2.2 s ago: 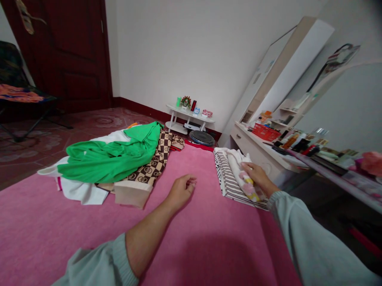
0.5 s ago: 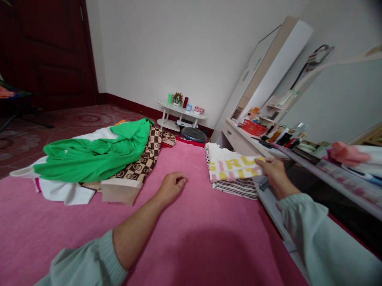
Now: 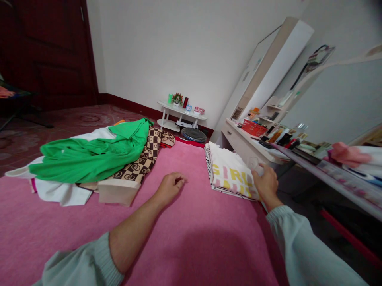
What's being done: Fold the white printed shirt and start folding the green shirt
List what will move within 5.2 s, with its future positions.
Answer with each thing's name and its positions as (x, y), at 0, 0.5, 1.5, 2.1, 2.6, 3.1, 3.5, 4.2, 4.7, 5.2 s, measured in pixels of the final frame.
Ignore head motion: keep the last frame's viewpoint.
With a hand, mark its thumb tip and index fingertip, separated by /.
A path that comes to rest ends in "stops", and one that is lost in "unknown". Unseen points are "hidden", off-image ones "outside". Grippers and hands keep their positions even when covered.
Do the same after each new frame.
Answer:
white shirt with yellow and pink lettering: (232, 172) (226, 168) (239, 184) stops
green shirt: (97, 155) (97, 155) (97, 155) (97, 155) (97, 155) (97, 155) (97, 155) (97, 155) (99, 151) (98, 170)
left hand: (184, 181)/(188, 182) (184, 181)/(188, 182) (185, 209)/(190, 195) (185, 208)/(191, 195) (184, 208)/(190, 195) (185, 208)/(190, 195) (185, 208)/(190, 195) (183, 210)/(187, 199) (105, 173)/(102, 161) (160, 172)/(165, 154)
right hand: (254, 170)/(260, 164) (225, 166)/(230, 161) (189, 199)/(185, 189) (188, 199)/(184, 191) (187, 199)/(184, 190) (187, 199)/(184, 191) (187, 199)/(183, 191) (188, 199)/(184, 192) (187, 199)/(185, 192) (198, 189)/(191, 184)

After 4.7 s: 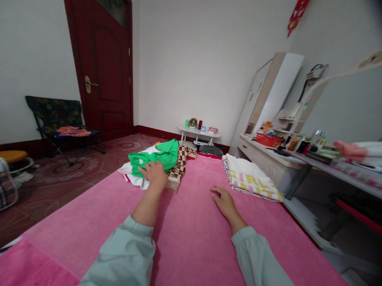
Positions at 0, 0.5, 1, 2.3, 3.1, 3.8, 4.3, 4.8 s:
green shirt: (156, 158) (167, 163) (233, 187) (232, 194) (227, 194) (222, 185) (194, 187) (193, 185)
brown checkered garment: (178, 164) (178, 164) (178, 164) (162, 162) stops
left hand: (161, 170)/(158, 164) (198, 162)/(199, 153) (229, 186)/(228, 183) (141, 164)/(141, 162) (209, 183)/(209, 176) (219, 177)/(220, 173) (173, 163)/(175, 164) (174, 162)/(170, 157)
right hand: (213, 194)/(210, 189) (220, 180)/(214, 179) (257, 165)/(259, 159) (212, 194)/(215, 187) (223, 179)/(225, 174) (238, 162)/(235, 151) (207, 195)/(206, 184) (228, 181)/(228, 186)

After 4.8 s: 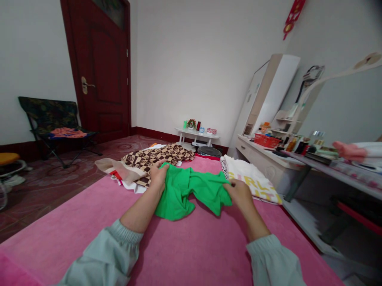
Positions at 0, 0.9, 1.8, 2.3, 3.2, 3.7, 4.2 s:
green shirt: (190, 188) (207, 194) (205, 207) (202, 197) (228, 195) (227, 197) (209, 198)
left hand: (170, 164)/(166, 159) (184, 162)/(183, 155) (185, 177)/(180, 173) (172, 158)/(172, 156) (190, 184)/(187, 182) (206, 199)/(204, 195) (182, 151)/(181, 152)
right hand: (226, 184)/(226, 188) (247, 174)/(251, 163) (214, 194)/(215, 193) (223, 194)/(222, 181) (266, 168)/(267, 169) (251, 162)/(253, 166) (218, 182)/(223, 167)

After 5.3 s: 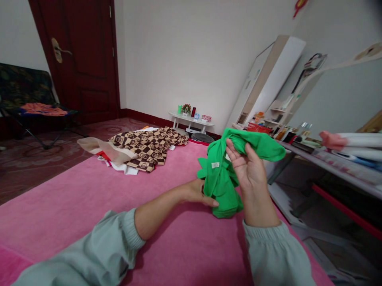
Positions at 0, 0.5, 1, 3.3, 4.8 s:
green shirt: (226, 171) (208, 150) (207, 136) (184, 169) (185, 204)
left hand: (221, 205)/(223, 194) (151, 104)/(153, 109) (166, 74)/(168, 76) (167, 151)/(170, 148) (159, 179)/(159, 181)
right hand: (245, 142)/(244, 141) (272, 140)/(276, 137) (280, 137)/(285, 129) (223, 153)/(222, 157) (229, 201)/(225, 200)

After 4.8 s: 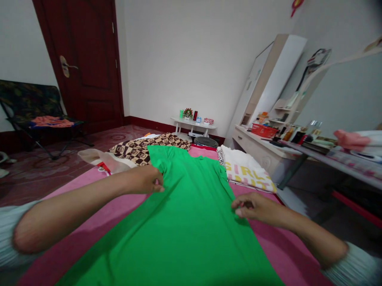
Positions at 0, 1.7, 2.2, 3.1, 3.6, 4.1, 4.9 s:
green shirt: (188, 218) (188, 207) (182, 227) (195, 209) (189, 205) (189, 203) (196, 202)
left hand: (159, 191)/(159, 193) (166, 138)/(169, 127) (135, 206)/(142, 190) (200, 180)/(196, 171) (200, 180)/(194, 169) stops
right hand: (237, 214)/(233, 212) (239, 156)/(240, 148) (249, 248)/(254, 254) (235, 168)/(234, 169) (207, 168)/(206, 166) (214, 166)/(214, 162) (235, 155)/(234, 150)

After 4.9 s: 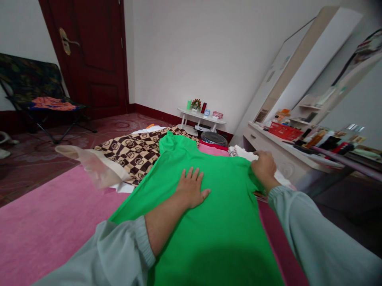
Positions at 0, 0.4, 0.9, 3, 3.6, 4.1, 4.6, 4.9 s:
green shirt: (203, 214) (199, 213) (196, 216) (183, 215) (191, 226) (192, 244) (213, 227) (206, 216)
right hand: (256, 161)/(254, 155) (220, 163)/(220, 163) (209, 169)/(216, 161) (208, 176)/(212, 170) (213, 176)/(217, 167) (212, 180)/(204, 165) (218, 172)/(216, 166) (220, 171)/(217, 167)

